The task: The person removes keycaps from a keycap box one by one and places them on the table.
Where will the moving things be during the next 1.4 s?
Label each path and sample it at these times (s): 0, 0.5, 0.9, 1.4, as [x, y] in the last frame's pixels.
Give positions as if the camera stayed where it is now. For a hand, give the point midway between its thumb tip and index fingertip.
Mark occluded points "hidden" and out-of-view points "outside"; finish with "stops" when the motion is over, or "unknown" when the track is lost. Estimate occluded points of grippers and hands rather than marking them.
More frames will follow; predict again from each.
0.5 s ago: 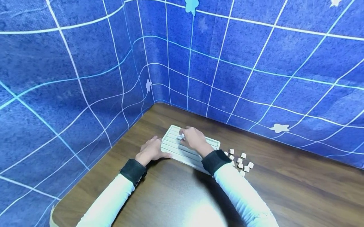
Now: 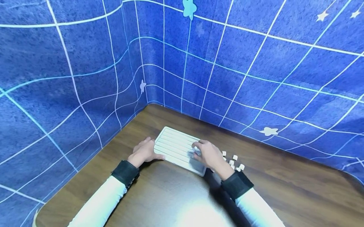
small white keycap: [195, 151] [225, 167] [243, 175] [241, 179]
right hand: [190, 151] [221, 169] [237, 177] [239, 181]

